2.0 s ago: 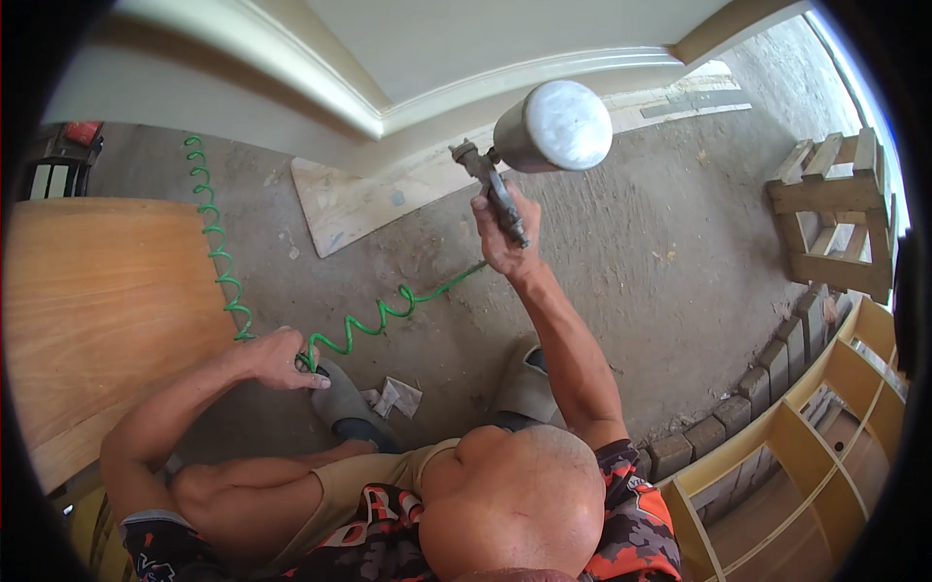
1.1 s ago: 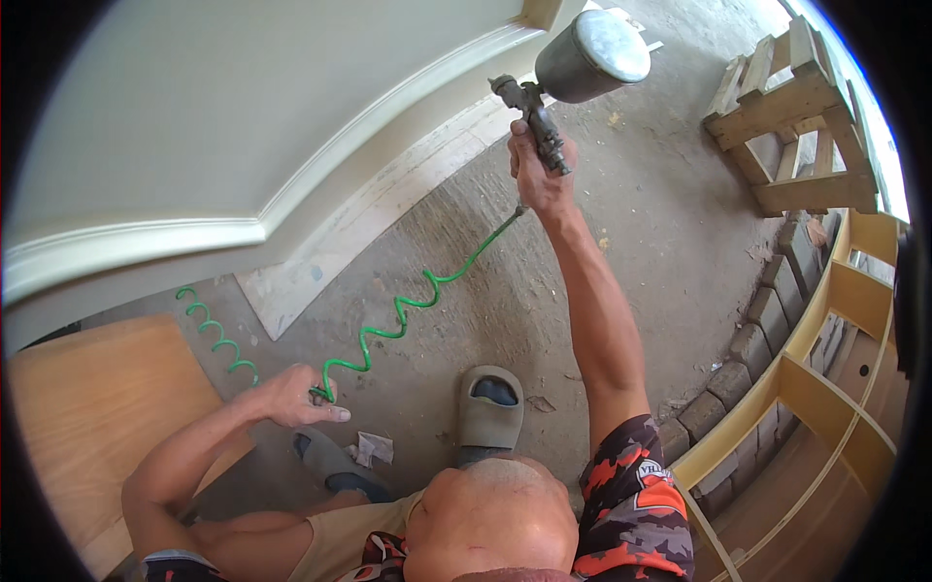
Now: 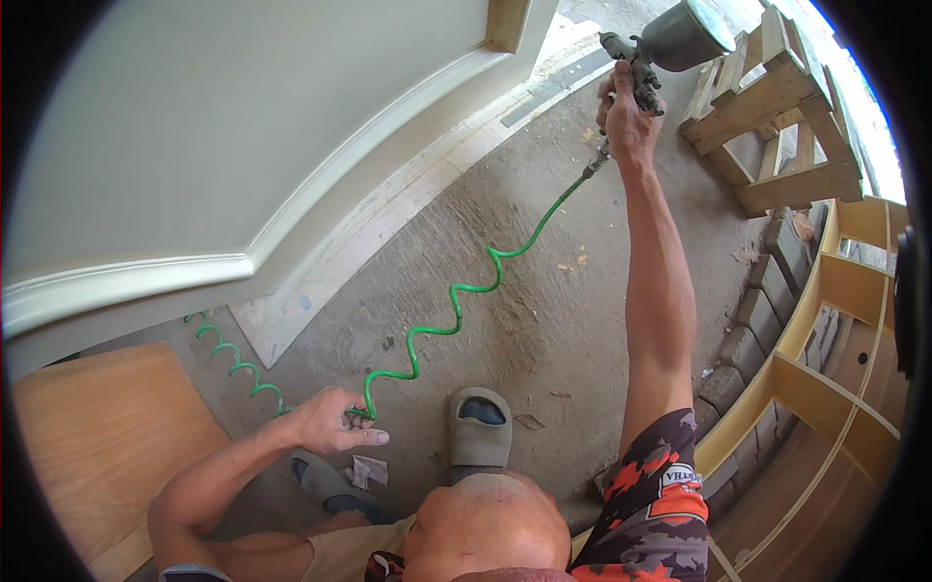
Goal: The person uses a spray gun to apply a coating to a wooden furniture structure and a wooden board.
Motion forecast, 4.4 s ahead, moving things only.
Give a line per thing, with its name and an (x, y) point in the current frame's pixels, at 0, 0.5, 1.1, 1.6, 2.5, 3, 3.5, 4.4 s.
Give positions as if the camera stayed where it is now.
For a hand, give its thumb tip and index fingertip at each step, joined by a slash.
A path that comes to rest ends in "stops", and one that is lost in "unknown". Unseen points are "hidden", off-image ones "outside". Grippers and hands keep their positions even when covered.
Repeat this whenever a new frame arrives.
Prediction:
metal spray gun with paint cup: (650, 52) (541, 90) (398, 176) (293, 277) (321, 245) (424, 148) (516, 89) (632, 34)
green coiled air hose: (370, 381) (332, 410) (285, 441) (275, 459) (279, 456) (288, 430) (307, 407) (347, 375)
left hand: (385, 442)/(355, 433) (348, 460)/(321, 453) (301, 479)/(282, 472) (293, 491)/(271, 485) (294, 492)/(275, 485) (301, 472)/(284, 459) (322, 454)/(294, 447) (355, 441)/(334, 426)
right hand: (614, 65)/(606, 90) (508, 132)/(509, 154) (374, 239)/(397, 248) (292, 337)/(315, 336) (316, 308)/(340, 313) (398, 210)/(413, 224) (480, 143)/(487, 153) (603, 53)/(602, 84)

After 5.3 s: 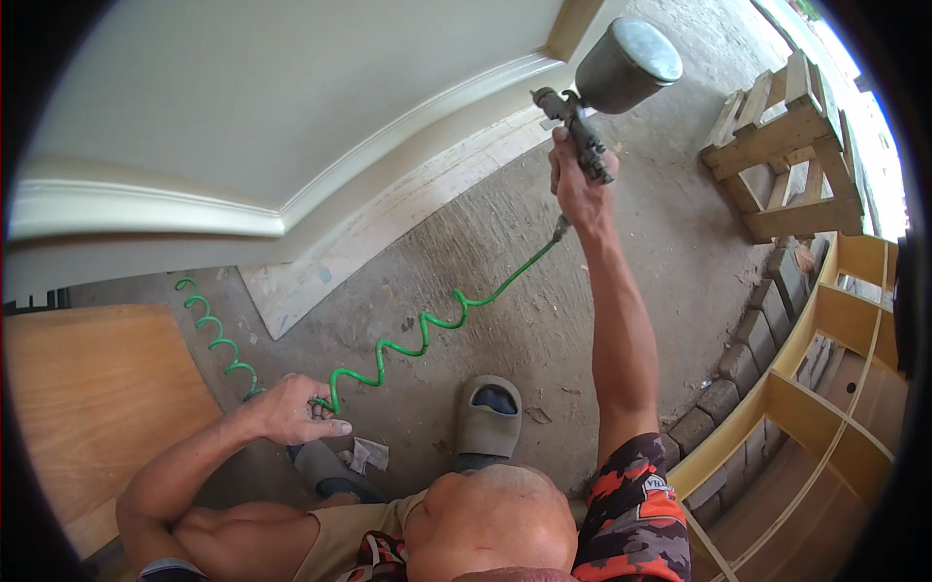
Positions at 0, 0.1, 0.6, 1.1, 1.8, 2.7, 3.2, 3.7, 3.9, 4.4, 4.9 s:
metal spray gun with paint cup: (588, 93) (564, 100) (443, 150) (347, 226) (283, 288) (478, 148) (576, 100) (658, 72) (680, 63) (694, 64) (614, 68)
green coiled air hose: (335, 378) (327, 384) (293, 408) (272, 428) (261, 435) (285, 399) (318, 371) (360, 346) (382, 336) (394, 339) (360, 368)
left hand: (346, 432)/(325, 421) (340, 435)/(319, 424) (307, 450)/(289, 437) (286, 466)/(265, 455) (276, 467)/(257, 456) (295, 441)/(278, 426) (327, 424)/(307, 409) (353, 414)/(340, 391) (367, 410)/(359, 383) (373, 389)/(377, 378) (344, 409)/(350, 402)
right hand: (556, 128)/(555, 151) (530, 141)/(532, 161) (409, 213)/(431, 227) (328, 288)/(351, 292) (280, 346)/(292, 341) (440, 193)/(445, 213) (538, 132)/(536, 152) (632, 90)/(626, 117) (660, 79)/(653, 106) (669, 77)/(658, 100) (591, 98)/(586, 125)

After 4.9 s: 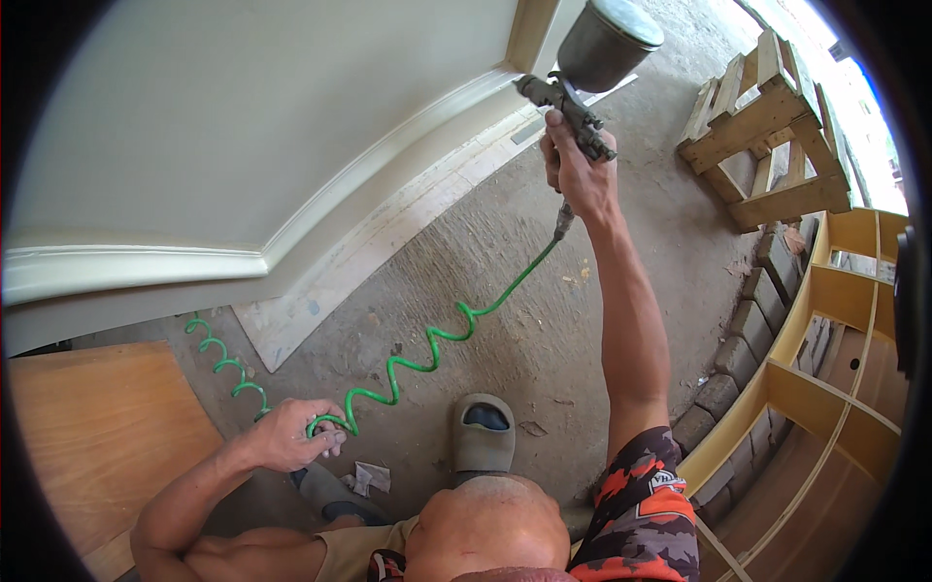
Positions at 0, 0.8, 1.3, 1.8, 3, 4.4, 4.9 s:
metal spray gun with paint cup: (572, 76) (572, 88) (456, 141) (347, 229) (279, 312) (514, 121) (589, 81)
green coiled air hose: (351, 397) (352, 404) (319, 429) (288, 453) (271, 462) (318, 407) (344, 385)
left hand: (338, 437)/(344, 430) (337, 442)/(342, 430) (313, 457)/(316, 450) (286, 476)/(285, 471) (262, 483)/(262, 477) (306, 437)/(309, 430) (330, 429)/(329, 411)
right hand: (551, 111)/(549, 138) (545, 118)/(543, 149) (425, 196)/(437, 209) (328, 292)/(354, 298) (276, 368)/(291, 368) (478, 167)/(485, 185) (559, 106)/(559, 133)

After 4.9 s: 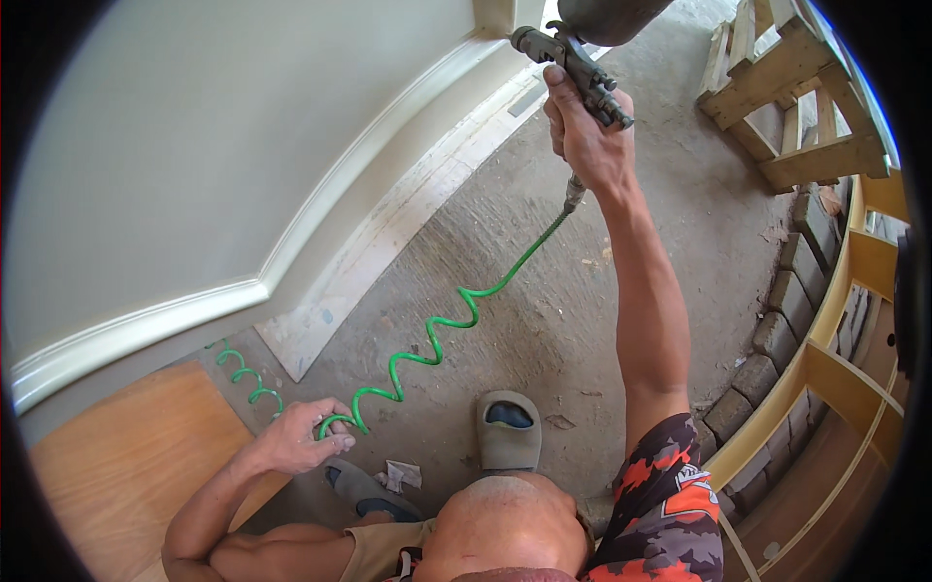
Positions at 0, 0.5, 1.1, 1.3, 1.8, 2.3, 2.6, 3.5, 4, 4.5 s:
metal spray gun with paint cup: (575, 36) (634, 7) outside (618, 3) (451, 105) (403, 220) (551, 224) (684, 18) (521, 60) (366, 197)
green coiled air hose: (358, 397) (383, 385) (383, 388) (373, 403) (338, 437) (333, 455) (357, 459) (376, 413) (352, 421) (327, 448)
left hand: (347, 443)/(346, 424) (366, 445)/(367, 413) (361, 448)/(369, 418) (350, 455)/(361, 429) (324, 468)/(335, 460) (323, 475)/(324, 475) (334, 479)/(341, 473) (342, 461)/(355, 438) (328, 453)/(342, 439) (314, 465)/(325, 461)
right hand: (543, 71)/(550, 103) (613, 16)/(613, 54) (634, 5)/(630, 38) (591, 35)/(596, 72) (423, 186)/(427, 176) (389, 302)/(400, 287) (513, 279)/(504, 279) (656, 40)/(639, 57) (491, 121)/(499, 146) (354, 275)/(383, 278)

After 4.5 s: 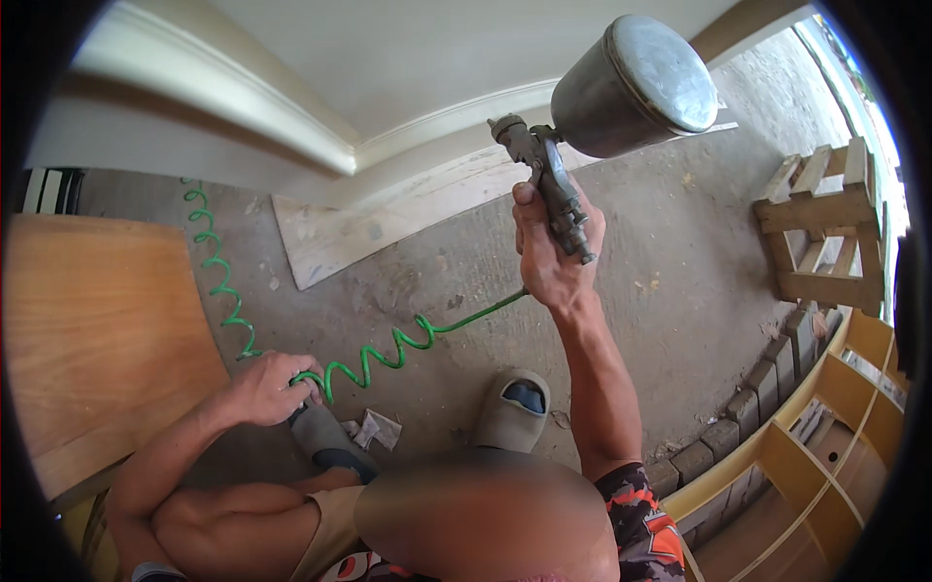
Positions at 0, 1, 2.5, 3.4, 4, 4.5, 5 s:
metal spray gun with paint cup: (565, 131) (445, 208) (583, 143) (765, 120) (798, 118) (789, 122) (715, 109)
green coiled air hose: (329, 371) (287, 394) (323, 387) (406, 323) (458, 317) (441, 328) (390, 357)
left hand: (307, 386)/(319, 386) (266, 406)/(278, 403) (301, 404)/(309, 398) (362, 362)/(379, 345) (402, 365)/(421, 340) (384, 375)/(405, 350) (344, 393)/(364, 373)
right hand: (512, 188)/(526, 207) (377, 285)/(387, 282) (518, 196)/(532, 216) (734, 125)/(721, 147) (777, 119)/(764, 138) (763, 126)/(747, 143) (677, 131)/(662, 155)

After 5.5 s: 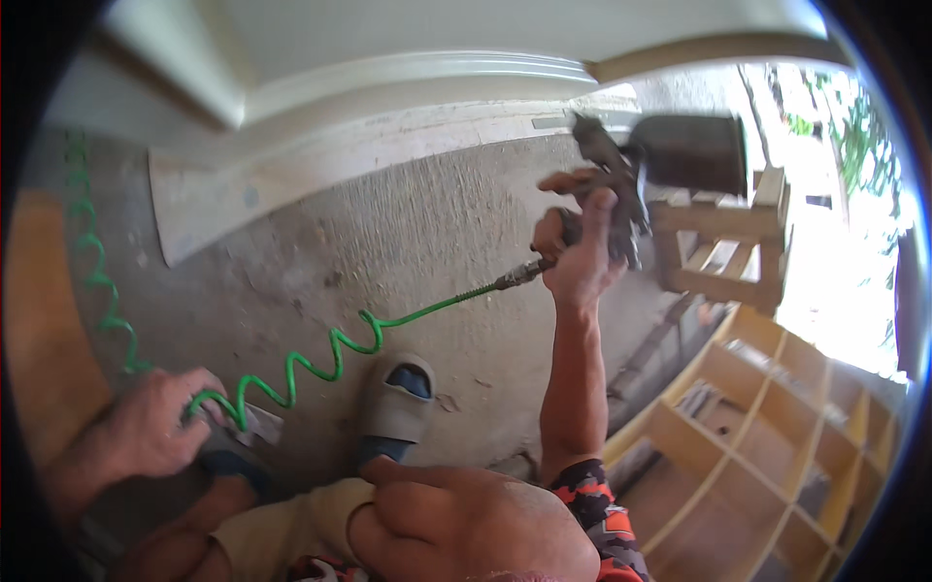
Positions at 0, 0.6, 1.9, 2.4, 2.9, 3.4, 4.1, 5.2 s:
metal spray gun with paint cup: (635, 160) (647, 234) (539, 221) (427, 178) (358, 145) (343, 139) (455, 116) (688, 133)
green coiled air hose: (243, 386) (229, 381) (224, 348) (216, 346) (183, 336) (182, 286) (192, 305) (302, 282)
left hand: (204, 417)/(216, 400) (208, 387)/(212, 378) (205, 349)/(207, 345) (191, 356)/(194, 346) (159, 350)/(166, 322) (162, 298)/(170, 281) (172, 323)/(178, 305) (250, 339)/(270, 306)
right hand: (608, 189)/(577, 175) (644, 251)/(601, 229) (528, 244)/(502, 227) (359, 223)/(358, 222) (298, 220)/(309, 213) (285, 209)/(294, 206) (374, 175)/(394, 182) (650, 129)/(634, 134)

